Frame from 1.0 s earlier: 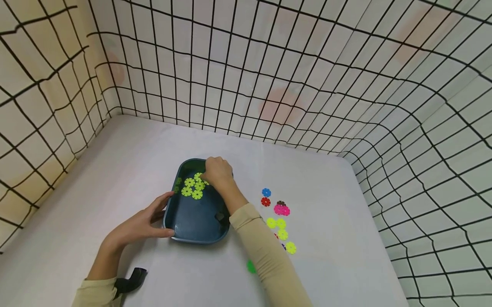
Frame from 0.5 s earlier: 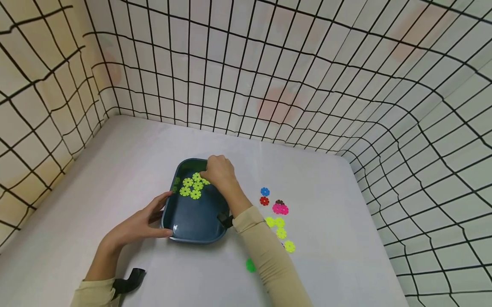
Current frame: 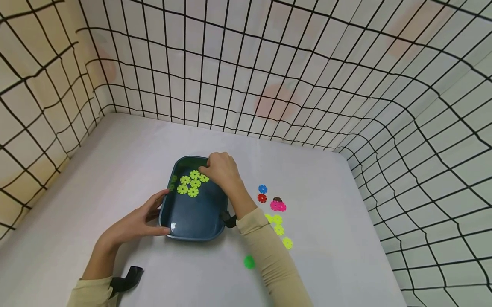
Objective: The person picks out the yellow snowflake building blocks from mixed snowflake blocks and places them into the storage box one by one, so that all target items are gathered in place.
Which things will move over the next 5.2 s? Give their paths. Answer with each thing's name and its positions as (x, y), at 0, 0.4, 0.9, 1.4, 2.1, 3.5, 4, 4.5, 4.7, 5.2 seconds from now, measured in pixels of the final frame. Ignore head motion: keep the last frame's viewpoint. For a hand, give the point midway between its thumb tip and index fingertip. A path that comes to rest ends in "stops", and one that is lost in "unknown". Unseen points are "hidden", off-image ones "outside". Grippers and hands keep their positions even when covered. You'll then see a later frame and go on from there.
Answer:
right hand: (210, 172) (222, 166) (242, 178) (257, 191) (284, 216) (292, 245) stops

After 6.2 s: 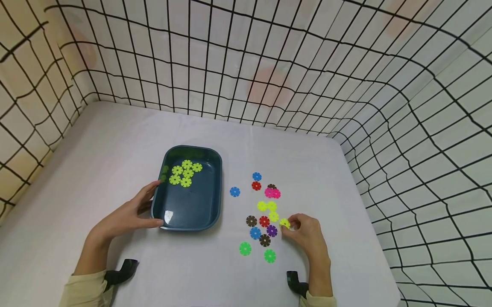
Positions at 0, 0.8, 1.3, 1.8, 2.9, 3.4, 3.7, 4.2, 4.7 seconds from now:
yellow snowflake block: (284, 223) (280, 211) (258, 194) (225, 175) hidden hidden (200, 177) stops
right hand: (288, 225) (283, 213) (261, 196) (231, 177) (199, 167) (198, 171) (200, 174) (200, 173) (198, 169)

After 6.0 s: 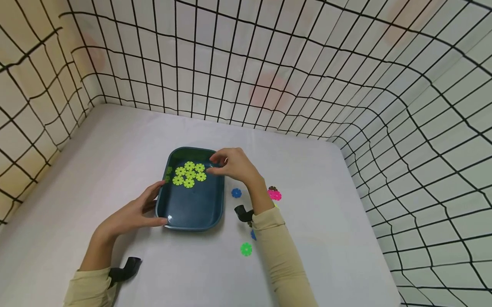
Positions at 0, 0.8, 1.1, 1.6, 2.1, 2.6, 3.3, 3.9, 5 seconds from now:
right hand: (212, 167) (244, 171) (257, 178) (270, 194) (275, 206) (278, 217) (278, 220) (280, 220) (283, 215)

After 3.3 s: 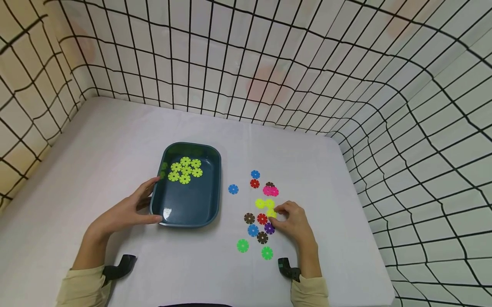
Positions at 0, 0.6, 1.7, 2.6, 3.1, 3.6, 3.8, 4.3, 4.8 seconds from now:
yellow snowflake block: (271, 213) (273, 213) (276, 208) (240, 184) (211, 168) (196, 164) (193, 166) (198, 178) (197, 179)
right hand: (275, 216) (277, 216) (280, 211) (245, 187) (217, 170) (202, 165) (200, 169) (198, 175) (198, 179)

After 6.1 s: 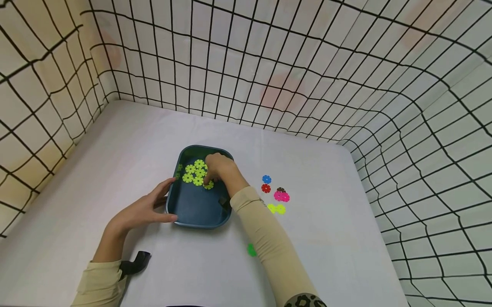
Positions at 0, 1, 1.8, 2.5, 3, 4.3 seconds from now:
right hand: (210, 180) (211, 173) (251, 175) (276, 193) (281, 203) (285, 212)

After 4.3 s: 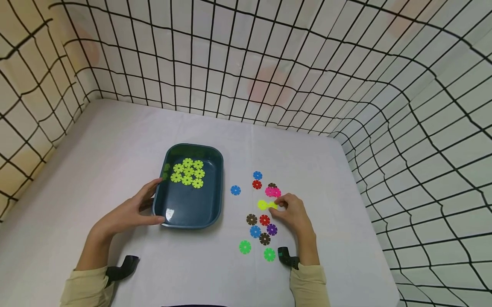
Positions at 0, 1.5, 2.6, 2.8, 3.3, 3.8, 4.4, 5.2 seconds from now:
yellow snowflake block: (272, 205) (274, 206) (277, 205) (275, 202) (261, 193) (234, 179) (194, 167) hidden
right hand: (277, 208) (277, 209) (280, 207) (278, 205) (265, 195) (238, 180) (198, 170) (183, 181)

